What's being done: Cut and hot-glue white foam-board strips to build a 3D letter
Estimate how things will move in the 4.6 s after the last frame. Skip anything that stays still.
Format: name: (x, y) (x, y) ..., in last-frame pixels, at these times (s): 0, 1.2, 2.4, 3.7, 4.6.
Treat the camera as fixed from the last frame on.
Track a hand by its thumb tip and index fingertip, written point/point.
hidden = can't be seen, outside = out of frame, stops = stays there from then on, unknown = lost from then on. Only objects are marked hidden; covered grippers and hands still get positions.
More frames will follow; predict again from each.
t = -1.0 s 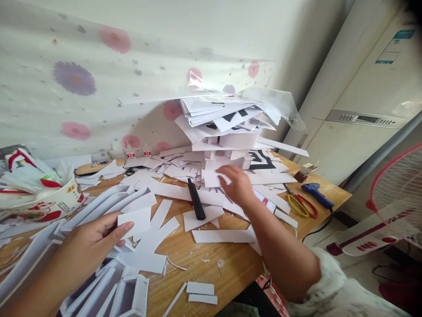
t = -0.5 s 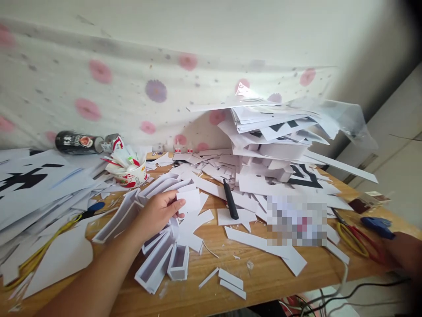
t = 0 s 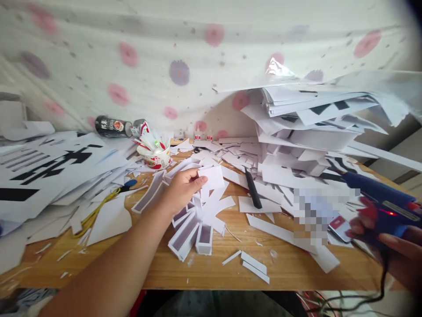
blue hot glue gun: hidden (240, 195) (255, 185) (259, 182) (256, 188)
small white foam-board rectangle: (211, 178) (204, 167) (204, 170) (209, 182) (203, 173)
left hand: (210, 178)/(203, 183) (200, 168)/(195, 172) (202, 170)/(200, 172) (205, 176)/(200, 184) (198, 170)/(197, 174)

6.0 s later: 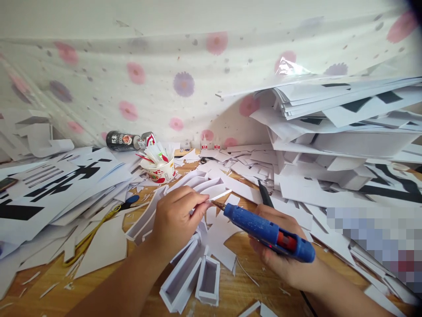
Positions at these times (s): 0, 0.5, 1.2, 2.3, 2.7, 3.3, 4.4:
blue hot glue gun: (268, 232) (270, 228) (269, 219) (284, 193) (275, 194) stops
small white foam-board rectangle: (218, 195) (219, 195) (214, 192) (214, 195) (229, 236) (236, 245) (235, 253)
left hand: (207, 200)/(212, 201) (208, 200)/(208, 201) (203, 196)/(203, 198) (201, 193)/(203, 196) (222, 228)/(223, 234) (229, 234)/(227, 240) (227, 248)/(227, 258)
right hand: (256, 243)/(268, 251) (257, 235)/(270, 244) (260, 228)/(272, 236) (265, 209)/(266, 208) (258, 207)/(260, 205) stops

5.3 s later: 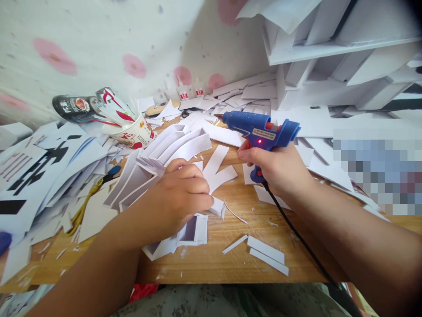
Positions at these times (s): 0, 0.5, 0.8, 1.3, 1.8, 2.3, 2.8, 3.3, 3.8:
blue hot glue gun: (260, 131) (259, 131) (258, 132) (258, 132) (258, 132) (257, 133) (254, 136) (243, 183) (237, 194)
small white foam-board rectangle: (216, 207) (216, 206) (215, 206) (216, 206) (216, 207) (216, 207) (207, 207) stops
left hand: (204, 198)/(207, 210) (203, 197)/(206, 207) (203, 200)/(203, 208) (202, 200)/(206, 209) (206, 201)/(209, 211) (209, 206)/(206, 214) (194, 187)/(197, 196) (184, 171)/(192, 176) (181, 171)/(191, 176)
right hand: (241, 153)/(246, 152) (241, 153)/(245, 152) (243, 153)/(244, 150) (240, 154)/(244, 151) (239, 154)/(244, 151) (238, 156)/(243, 154) (237, 159)/(241, 155) (247, 206)/(253, 203) (248, 210)/(247, 210)

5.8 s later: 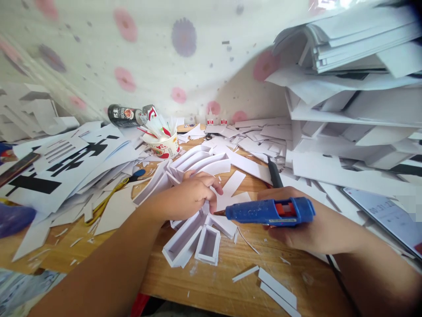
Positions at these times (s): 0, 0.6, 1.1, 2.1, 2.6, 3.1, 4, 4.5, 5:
blue hot glue gun: (269, 211) (290, 184) (397, 292) hidden hidden outside outside outside outside
long white foam-board strip: (251, 166) (251, 166) (251, 166) (261, 171) (221, 132) (223, 136) (221, 171) (187, 147) (155, 156)
left hand: (205, 199)/(210, 216) (167, 185)/(168, 190) (136, 248)/(136, 267) (257, 176)/(261, 168) (229, 140)/(232, 135) (213, 148)/(221, 128) (214, 184)/(219, 156) (170, 164)/(169, 155) (139, 169)/(139, 167)
right hand: (276, 231)/(282, 228) (276, 210)/(270, 207) outside/(330, 287) unknown

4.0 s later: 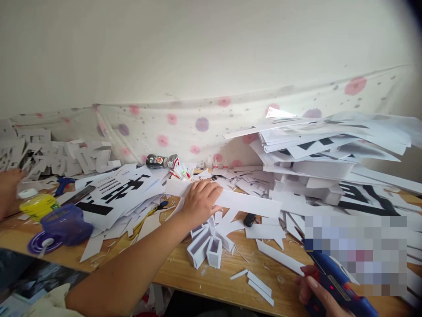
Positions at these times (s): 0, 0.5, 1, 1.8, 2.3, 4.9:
blue hot glue gun: (338, 278) (338, 279) (335, 278) (336, 287) (333, 281) hidden
long white foam-board strip: (224, 198) (205, 185) (183, 190) (182, 193) (178, 205) (159, 217)
left hand: (221, 206)/(223, 190) (194, 195)/(192, 190) (172, 198)/(170, 198) (174, 203)/(168, 199) (171, 208)/(166, 200) (146, 224)/(143, 218)

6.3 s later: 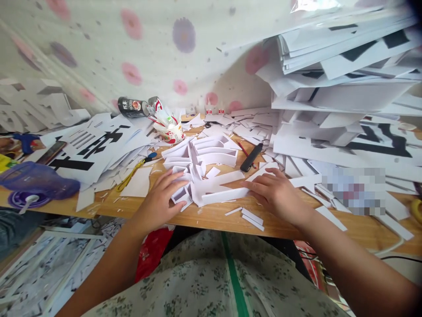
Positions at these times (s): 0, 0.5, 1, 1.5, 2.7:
long white foam-board strip: (257, 189) (250, 191) stops
right hand: (252, 189)/(242, 185) (245, 192)/(235, 187) (246, 192)/(235, 187) (244, 193)/(235, 188) (244, 196)/(237, 192)

